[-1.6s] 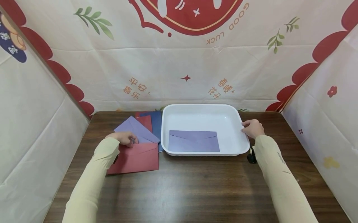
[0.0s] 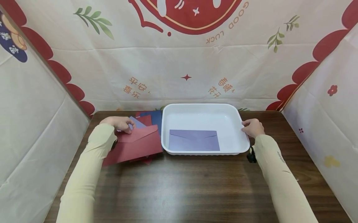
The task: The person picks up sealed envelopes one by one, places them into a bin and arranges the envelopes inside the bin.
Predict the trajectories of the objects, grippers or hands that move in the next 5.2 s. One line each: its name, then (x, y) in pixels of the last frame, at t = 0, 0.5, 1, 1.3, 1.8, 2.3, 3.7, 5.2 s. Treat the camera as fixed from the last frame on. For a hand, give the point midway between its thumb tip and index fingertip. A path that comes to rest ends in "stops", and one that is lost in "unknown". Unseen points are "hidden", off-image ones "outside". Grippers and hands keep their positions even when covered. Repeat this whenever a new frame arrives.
red envelope: (134, 145) (139, 135) (157, 130) (167, 129) (178, 128) (191, 127) (195, 137) (194, 138)
left hand: (137, 131) (144, 122) (162, 117) (171, 117) (184, 116) (197, 116) (201, 126) (202, 129)

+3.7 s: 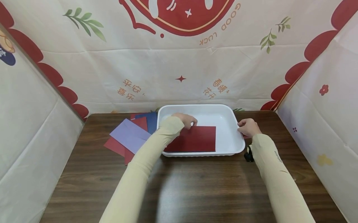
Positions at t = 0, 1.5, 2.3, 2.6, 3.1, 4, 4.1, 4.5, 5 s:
left hand: (196, 127) (197, 130) (194, 132) (193, 131) (193, 131) (171, 124) (166, 124) (148, 131) (144, 143)

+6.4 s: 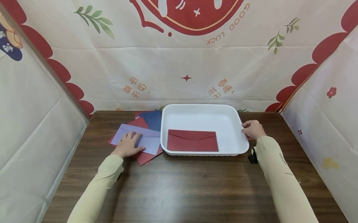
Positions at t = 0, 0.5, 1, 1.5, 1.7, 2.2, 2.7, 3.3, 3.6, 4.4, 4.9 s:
lavender envelope: (137, 139) (137, 139) (136, 141) (137, 142) (137, 141) (136, 142) (136, 142) (136, 143) (135, 145) (127, 142) (128, 138)
left hand: (150, 142) (148, 144) (147, 143) (148, 136) (148, 137) (148, 138) (148, 138) (144, 135) (140, 133) (133, 130) (134, 124)

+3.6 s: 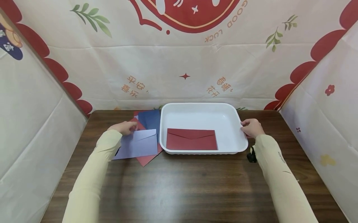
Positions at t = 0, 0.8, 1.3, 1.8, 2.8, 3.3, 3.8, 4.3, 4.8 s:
lavender envelope: (134, 144) (125, 141) (126, 137) (138, 132) (167, 128) (180, 127) (193, 128) (196, 131) (195, 136)
left hand: (139, 132) (132, 129) (133, 123) (143, 117) (172, 114) (185, 114) (197, 115) (201, 118) (200, 123)

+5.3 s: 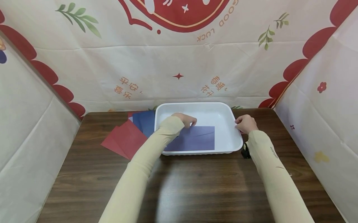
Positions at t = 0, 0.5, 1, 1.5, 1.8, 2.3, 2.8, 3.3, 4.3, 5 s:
red envelope: (133, 141) (133, 141) (133, 141) (133, 141) (133, 141) (133, 141) (133, 141) (133, 141) (130, 145) (127, 146)
left hand: (194, 126) (195, 127) (195, 126) (195, 127) (195, 128) (194, 129) (194, 130) (178, 125) (142, 145) (141, 147)

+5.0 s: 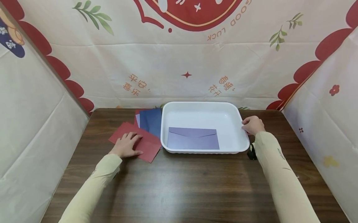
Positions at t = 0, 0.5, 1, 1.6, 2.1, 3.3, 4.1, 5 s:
red envelope: (138, 142) (137, 146) (138, 144) (138, 143) (139, 143) (140, 144) (137, 143) (128, 140)
left hand: (148, 144) (149, 145) (149, 145) (147, 135) (147, 136) (146, 137) (141, 132) (132, 127)

